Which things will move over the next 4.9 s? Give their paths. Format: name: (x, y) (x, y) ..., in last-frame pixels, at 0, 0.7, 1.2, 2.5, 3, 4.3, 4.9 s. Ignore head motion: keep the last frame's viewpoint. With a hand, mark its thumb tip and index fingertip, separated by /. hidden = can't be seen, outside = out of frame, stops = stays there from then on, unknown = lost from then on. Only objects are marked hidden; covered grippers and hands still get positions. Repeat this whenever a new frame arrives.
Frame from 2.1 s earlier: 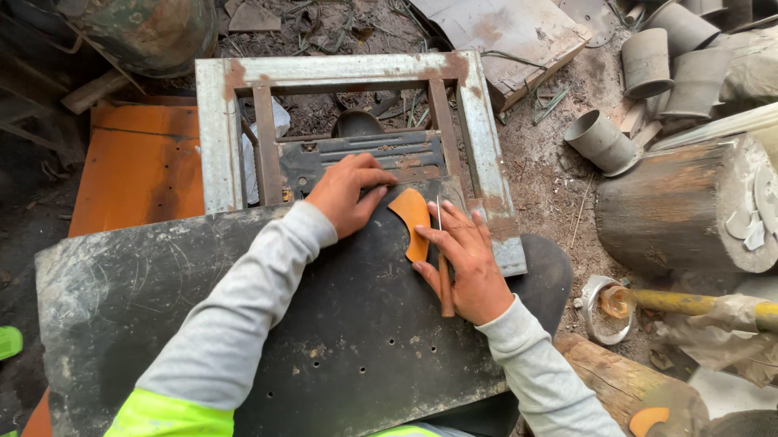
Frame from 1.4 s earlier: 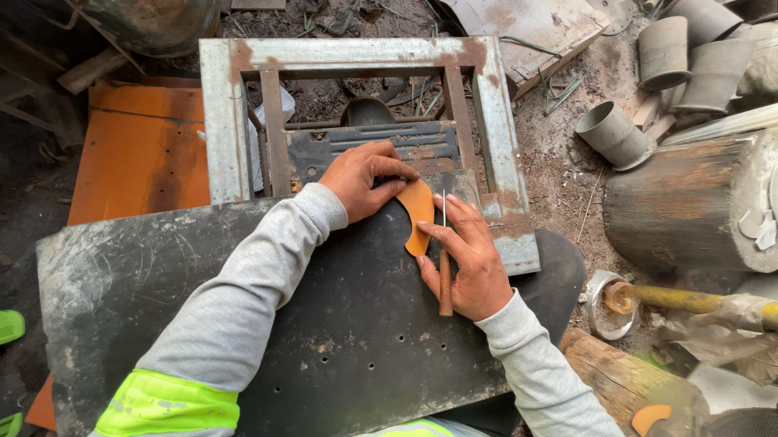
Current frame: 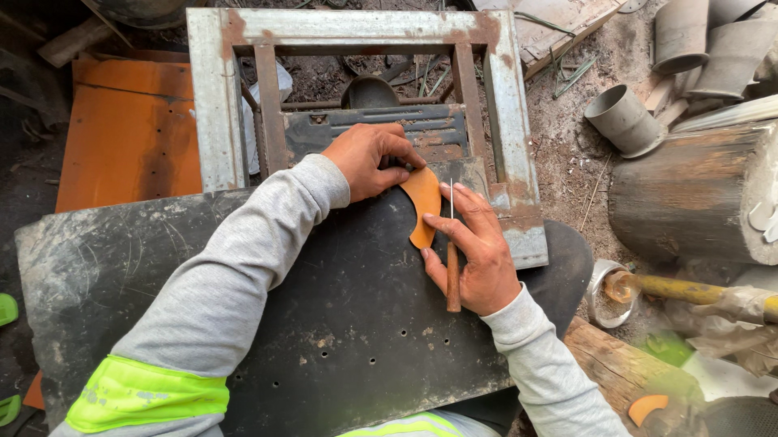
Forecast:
left hand: (405, 176)/(420, 165) (406, 176)/(421, 165) (404, 177)/(421, 164) (405, 178)/(415, 168) (403, 176)/(415, 168) (403, 176)/(417, 161) (411, 232)/(416, 195)

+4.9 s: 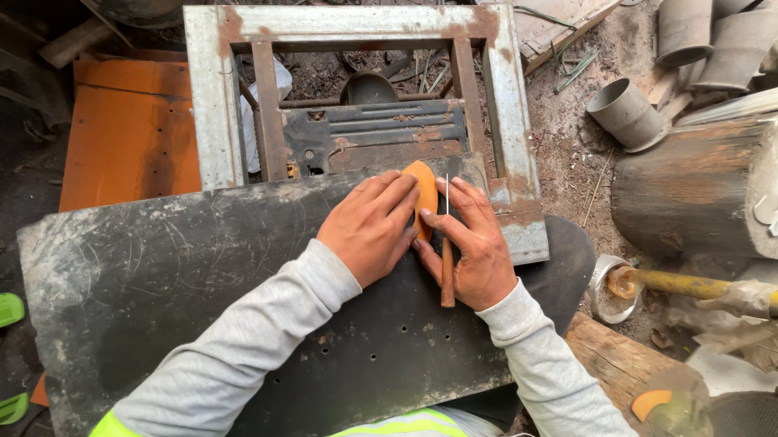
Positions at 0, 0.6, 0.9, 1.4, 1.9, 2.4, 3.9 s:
wooden-handled scribing awl: (447, 251) (496, 188) (492, 173) (490, 172) (489, 174) (482, 212) (485, 295)
left hand: (408, 226)/(413, 188) (411, 242)/(416, 193) (412, 245)/(415, 192) (411, 244)/(416, 193) (415, 240)/(416, 192) (415, 240)/(415, 192) (410, 223)/(418, 193)
right hand: (418, 240)/(426, 212) (463, 172)/(460, 165) (454, 162)/(448, 160) (451, 162)/(445, 158) (450, 164)/(444, 160) (452, 193)/(453, 186) (463, 261)/(462, 256)

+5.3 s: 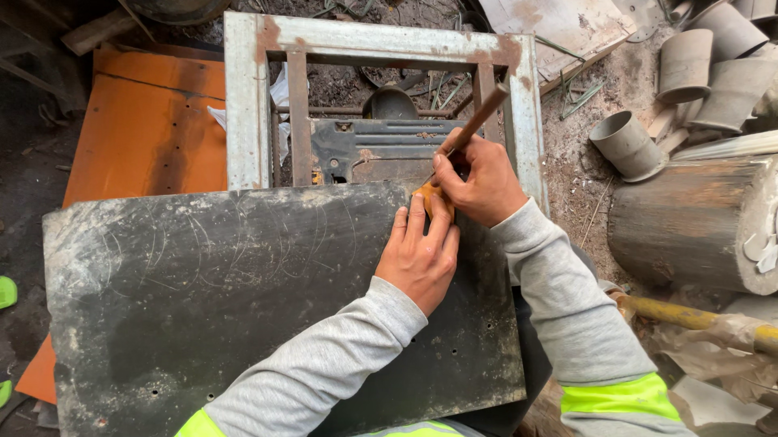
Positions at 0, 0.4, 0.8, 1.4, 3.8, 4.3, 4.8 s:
wooden-handled scribing awl: (467, 134) (580, 169) (474, 201) (463, 197) (582, 321) (582, 294) (581, 264)
scratched black metal sheet: (287, 314) (287, 314) (287, 314) (287, 314) hidden hidden (319, 247)
left hand: (443, 245)/(439, 225) (438, 254)/(437, 217) (432, 258)/(422, 188) (430, 258)/(419, 187) unknown
right hand: (436, 160)/(440, 164) (518, 171)/(512, 170) (445, 220)/(442, 218) (436, 218)/(435, 216) (556, 294)/(544, 281) (511, 218)/(503, 196) (549, 227)/(539, 208)

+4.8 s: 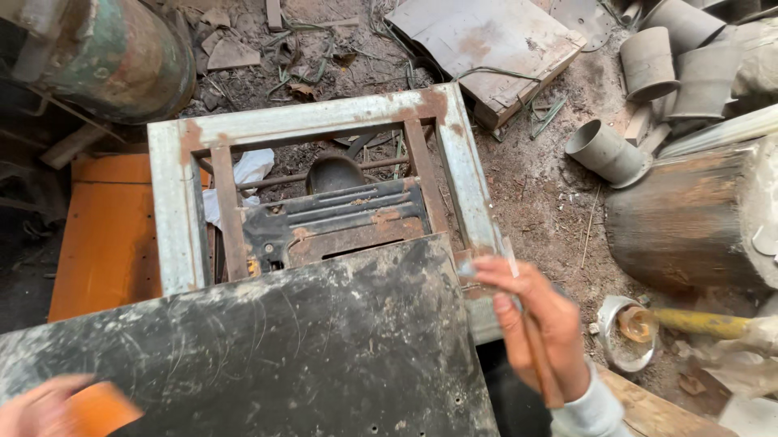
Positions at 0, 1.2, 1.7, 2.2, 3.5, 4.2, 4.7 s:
wooden-handled scribing awl: (531, 334) (458, 325) (474, 334) (477, 327) (445, 350) stops
scratched black metal sheet: (249, 364) (240, 368) (230, 400) stops
right hand: (493, 296)/(479, 277) (433, 315)/(458, 280) (462, 304)/(456, 290) (448, 300)/(453, 277) (424, 329)/(435, 306) (424, 332)/(432, 307) (420, 336)/(425, 311)

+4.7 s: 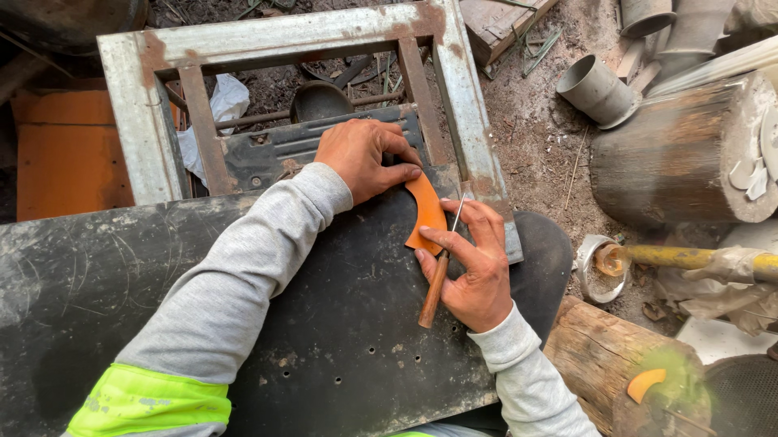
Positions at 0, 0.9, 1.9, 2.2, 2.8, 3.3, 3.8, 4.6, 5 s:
wooden-handled scribing awl: (441, 271) (439, 268) (439, 268) (438, 268) (438, 267) (435, 268) (435, 273) (488, 191) (485, 193)
left hand: (415, 174)/(416, 161) (360, 100)/(370, 92) (407, 174)/(413, 169) (407, 175)/(412, 169) (407, 176)/(413, 169) (393, 177)/(409, 156) (409, 245)/(418, 205) (411, 256)/(416, 206) (412, 254)/(416, 206)
right hand: (417, 257)/(423, 231) (418, 254)/(423, 233) (418, 252)/(424, 232) (418, 253)/(423, 232) (418, 253)/(423, 232) (418, 253)/(424, 232) (424, 256)/(424, 233) (450, 179)/(442, 175) (449, 180)/(440, 178)

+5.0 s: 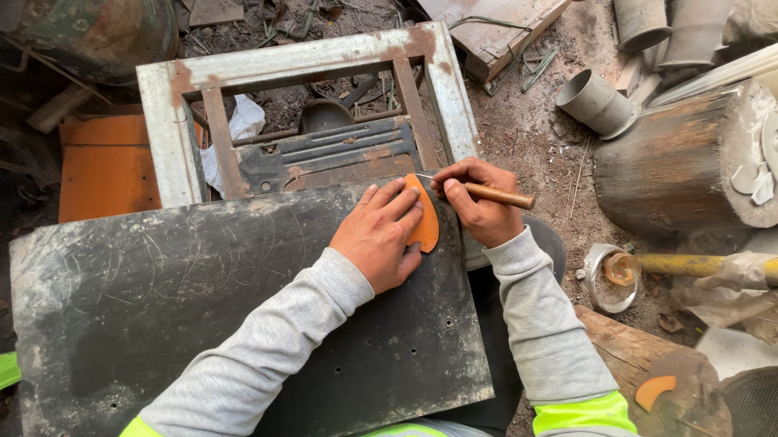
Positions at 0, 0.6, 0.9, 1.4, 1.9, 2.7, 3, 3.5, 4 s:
curved orange template: (425, 214) (424, 215) (424, 213) (423, 213) (422, 210) (423, 210) (422, 210) (420, 195) (414, 188)
wooden-handled scribing awl: (483, 192) (474, 193) (474, 210) (474, 275) (477, 297) (471, 299) (541, 244) (475, 140) (428, 126)
left hand: (414, 250)/(418, 204) (414, 252)/(417, 205) (415, 250)/(417, 205) (416, 248)/(416, 207) (415, 241)/(420, 217) (405, 233)/(419, 219) (404, 235)/(419, 217) (432, 241)/(433, 220) (432, 241)/(431, 221)
right hand: (449, 180)/(440, 179) (443, 181)/(433, 177) (445, 194)/(438, 189) (453, 247)/(448, 239) (451, 273)/(443, 264) (443, 268)/(439, 260) (507, 218)/(487, 227) (449, 133)/(437, 169) (411, 167)/(410, 164)

